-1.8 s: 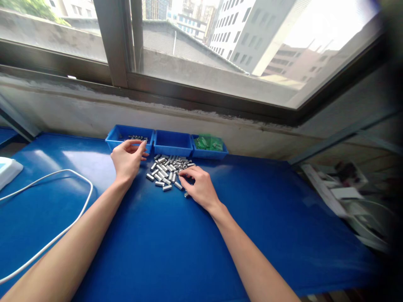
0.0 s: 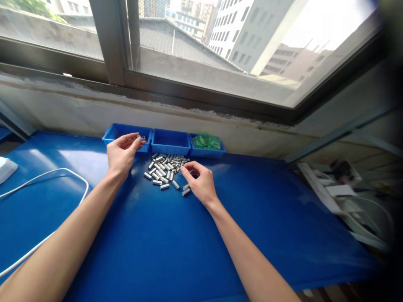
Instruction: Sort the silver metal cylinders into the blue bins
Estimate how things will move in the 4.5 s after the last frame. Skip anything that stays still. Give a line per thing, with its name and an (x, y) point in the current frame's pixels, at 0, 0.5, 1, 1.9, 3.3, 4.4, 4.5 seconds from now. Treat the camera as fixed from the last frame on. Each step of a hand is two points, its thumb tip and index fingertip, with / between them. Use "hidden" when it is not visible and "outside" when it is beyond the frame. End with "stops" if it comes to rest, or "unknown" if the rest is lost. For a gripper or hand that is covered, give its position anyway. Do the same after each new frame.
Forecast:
silver metal cylinder: hidden hidden hidden hidden (182, 168) (162, 149) (154, 149)
left hand: (145, 137)/(141, 134) (159, 147)/(159, 145) (173, 159)/(174, 155) (179, 167)/(177, 165) (166, 150)/(165, 149) (168, 152)/(162, 149) (157, 145)/(152, 143)

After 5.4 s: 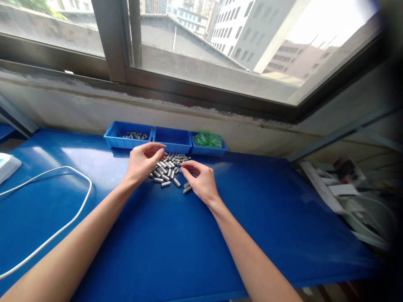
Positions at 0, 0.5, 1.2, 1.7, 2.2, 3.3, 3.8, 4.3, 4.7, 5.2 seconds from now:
silver metal cylinder: (181, 167) (186, 161) (156, 146) (143, 138) hidden hidden hidden hidden hidden hidden
silver metal cylinder: hidden hidden hidden hidden (175, 172) (182, 165) (152, 141) hidden hidden hidden
silver metal cylinder: hidden hidden hidden hidden hidden hidden hidden hidden (177, 171) (189, 161)
left hand: (168, 149)/(167, 147) (180, 163)/(181, 156) (161, 147)/(158, 144) (148, 139)/(144, 136) (152, 141)/(151, 141) (183, 170)/(184, 163) (155, 139)/(153, 138) (151, 138)/(151, 136) (158, 142)/(159, 140) (182, 166)/(183, 159)
right hand: (182, 168)/(180, 166) (190, 160)/(191, 157) (182, 168)/(180, 166) (181, 173)/(175, 170) (179, 175)/(173, 173) (182, 163)/(187, 165) (179, 171)/(176, 169) (177, 174)/(172, 168) (179, 172)/(175, 172) (193, 156)/(192, 162)

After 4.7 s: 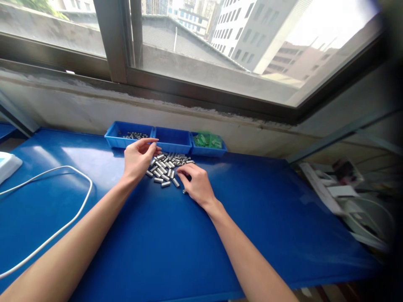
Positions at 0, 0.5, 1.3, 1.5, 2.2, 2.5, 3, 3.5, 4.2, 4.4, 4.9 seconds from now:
silver metal cylinder: (178, 171) (189, 162) (149, 138) (146, 137) hidden hidden hidden hidden hidden hidden hidden
silver metal cylinder: hidden hidden hidden hidden hidden (181, 167) (186, 162) (182, 164) (148, 136) hidden hidden
left hand: (159, 143)/(159, 140) (182, 166)/(184, 159) (151, 137)/(146, 136) (149, 136)/(145, 133) (172, 166)/(177, 165) (176, 170)/(183, 167) (181, 168)/(185, 161) (184, 167)/(182, 165) (151, 135)/(150, 135) (160, 142)/(159, 142) (164, 146)/(164, 147)
right hand: (179, 172)/(175, 172) (194, 157)/(192, 162) (186, 167)/(181, 163) (184, 169)/(182, 160) (184, 170)/(179, 170) (184, 169)/(179, 169) (188, 160)/(188, 161) (183, 164)/(184, 164) (181, 171)/(178, 170) (182, 171)/(179, 170) (181, 175)/(177, 172)

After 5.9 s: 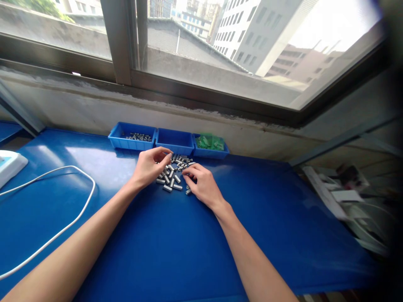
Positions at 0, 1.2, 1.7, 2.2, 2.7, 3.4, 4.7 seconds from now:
silver metal cylinder: (183, 173) (184, 164) (152, 140) hidden hidden hidden hidden
left hand: (174, 155)/(174, 155) (185, 165)/(184, 164) (152, 137)/(149, 139) (149, 136)/(147, 138) (170, 147)/(168, 149) (185, 167)/(187, 161) (158, 141)/(157, 139)
right hand: (186, 175)/(181, 175) (187, 165)/(189, 163) (187, 171)/(186, 170) (185, 173)/(181, 172) (187, 174)/(182, 172) (188, 166)/(192, 160) (186, 171)/(181, 168)

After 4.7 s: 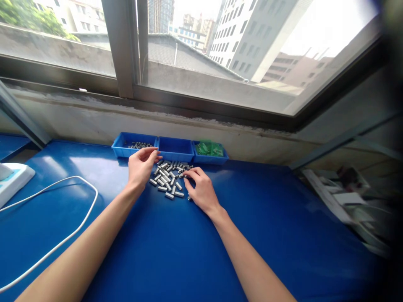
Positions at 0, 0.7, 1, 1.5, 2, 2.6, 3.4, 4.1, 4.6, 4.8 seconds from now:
silver metal cylinder: hidden (188, 172) (192, 169) (186, 170) (148, 146) hidden hidden hidden hidden hidden
silver metal cylinder: hidden hidden hidden hidden hidden (184, 173) (186, 170) (163, 154) hidden hidden
left hand: (159, 150)/(159, 148) (174, 162)/(173, 159) (186, 177)/(187, 168) (187, 175)/(185, 170) (152, 145)/(148, 143) (174, 159)/(173, 161) (188, 175)/(189, 167) (167, 153)/(163, 151) (168, 154)/(168, 151) (172, 156)/(172, 154)
right hand: (187, 178)/(182, 175) (189, 172)/(189, 171) (192, 169)/(194, 170) (189, 170)/(187, 172) (189, 177)/(184, 173) (187, 176)/(181, 172) (187, 168)/(189, 168) (186, 169)/(188, 171) (181, 180)/(175, 175) (183, 179)/(176, 177)

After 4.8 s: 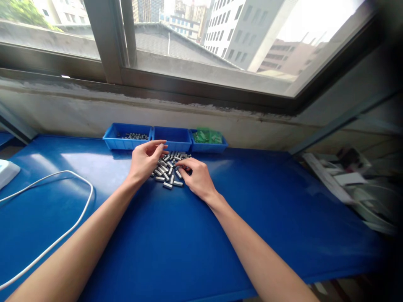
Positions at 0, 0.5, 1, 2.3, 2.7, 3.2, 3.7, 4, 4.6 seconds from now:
silver metal cylinder: (177, 166) (185, 157) (188, 156) (148, 138) hidden hidden hidden hidden hidden
silver metal cylinder: hidden hidden hidden hidden hidden (185, 163) (192, 157) (190, 156) (185, 142)
left hand: (168, 143)/(168, 142) (172, 149)/(173, 147) (177, 155)/(178, 152) (152, 137)/(146, 132) (162, 141)/(160, 142) (173, 149)/(171, 151) (172, 148)/(171, 151) (176, 152)/(176, 152) (174, 152)/(175, 149)
right hand: (181, 168)/(174, 166) (185, 156)/(186, 157) (189, 154)/(190, 154) (185, 165)/(181, 164) (186, 165)/(182, 165) (187, 165)/(185, 164) (193, 155)/(195, 152) (193, 155)/(195, 153) (185, 143)/(187, 142)

